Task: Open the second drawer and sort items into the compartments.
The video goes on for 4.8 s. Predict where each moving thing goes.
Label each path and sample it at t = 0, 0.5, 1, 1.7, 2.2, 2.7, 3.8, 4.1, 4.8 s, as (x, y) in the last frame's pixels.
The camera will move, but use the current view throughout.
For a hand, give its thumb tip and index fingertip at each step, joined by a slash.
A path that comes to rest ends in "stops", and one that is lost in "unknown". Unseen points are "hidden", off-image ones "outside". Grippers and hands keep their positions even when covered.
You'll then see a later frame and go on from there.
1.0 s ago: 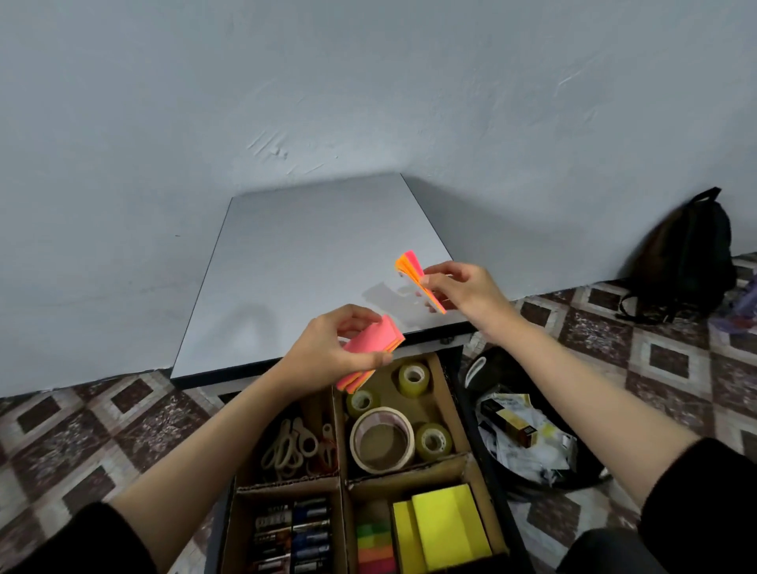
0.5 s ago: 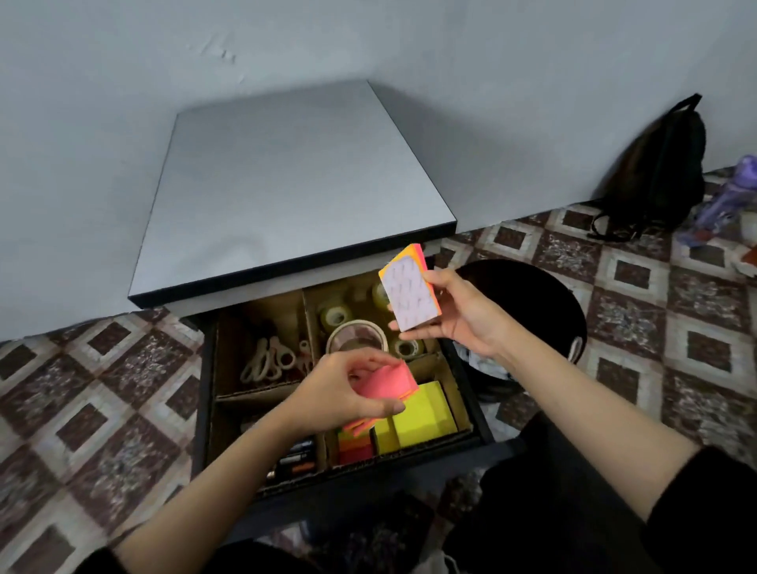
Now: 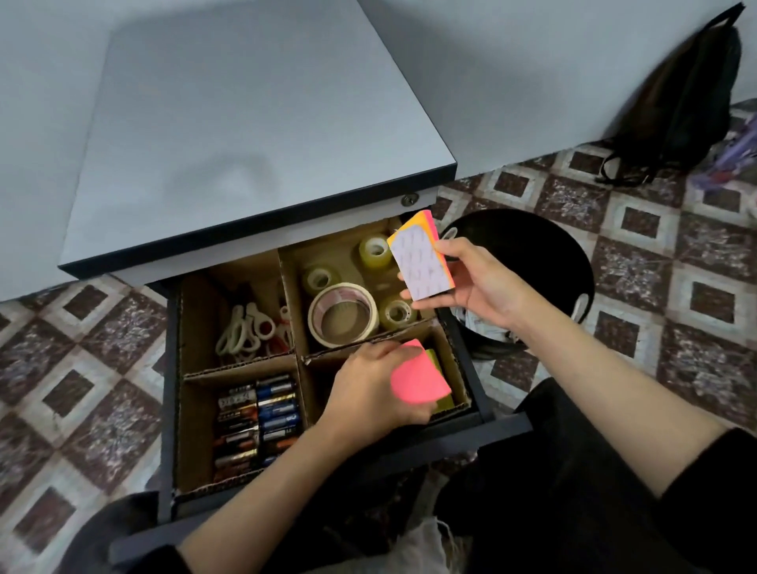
pink sticky note pad: (419, 378) (430, 386) (428, 386) (408, 419) hidden hidden hidden hidden hidden
pink and orange sticky note pad: (421, 256) (420, 260) (420, 265) (404, 384) (399, 391) (400, 393) (399, 388) (397, 385) (407, 417)
grey drawer with cardboard compartments: (313, 373) (313, 373) (313, 373) (313, 373) (313, 373) (313, 373) (313, 373) (313, 373) (305, 396)
left hand: (439, 412)/(421, 341) (443, 393)/(440, 347) (427, 383)/(431, 341) (334, 386)/(346, 365) (338, 389)/(350, 373) (339, 391)/(350, 376) (339, 391)/(353, 381) (323, 408)/(337, 409) (297, 498)/(318, 528)
right hand: (428, 246)/(404, 255) (428, 251)/(405, 259) (414, 261)/(406, 265) (409, 393)/(381, 351) (405, 373)/(366, 372) (395, 368)/(369, 366) (384, 402)/(365, 360) (371, 392)/(366, 335) (364, 484)/(363, 544)

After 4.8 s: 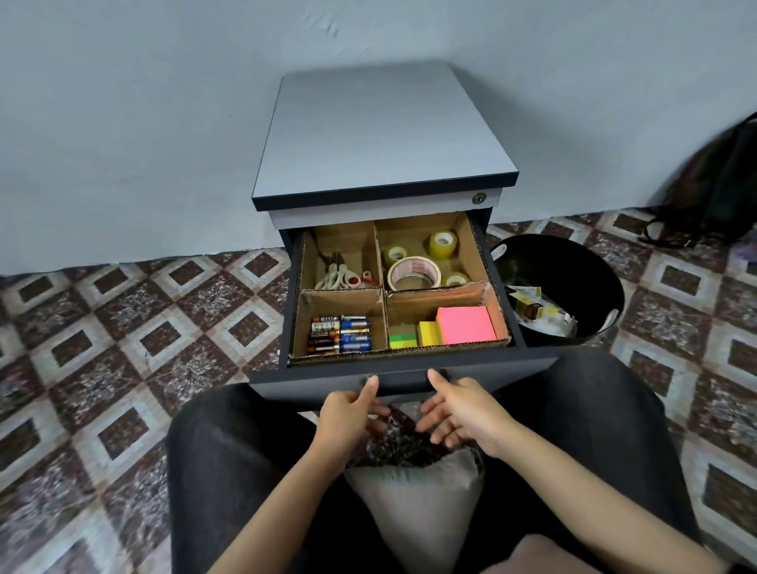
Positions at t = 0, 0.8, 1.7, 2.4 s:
grey drawer with cardboard compartments: (390, 305) (391, 279) (385, 239) (385, 223)
left hand: (375, 374)/(385, 403) (373, 318)/(382, 336) (362, 228)/(370, 246) (349, 226)/(347, 168)
right hand: (426, 368)/(419, 413) (420, 311)/(410, 335) (398, 222)/(401, 251) (443, 265)/(432, 205)

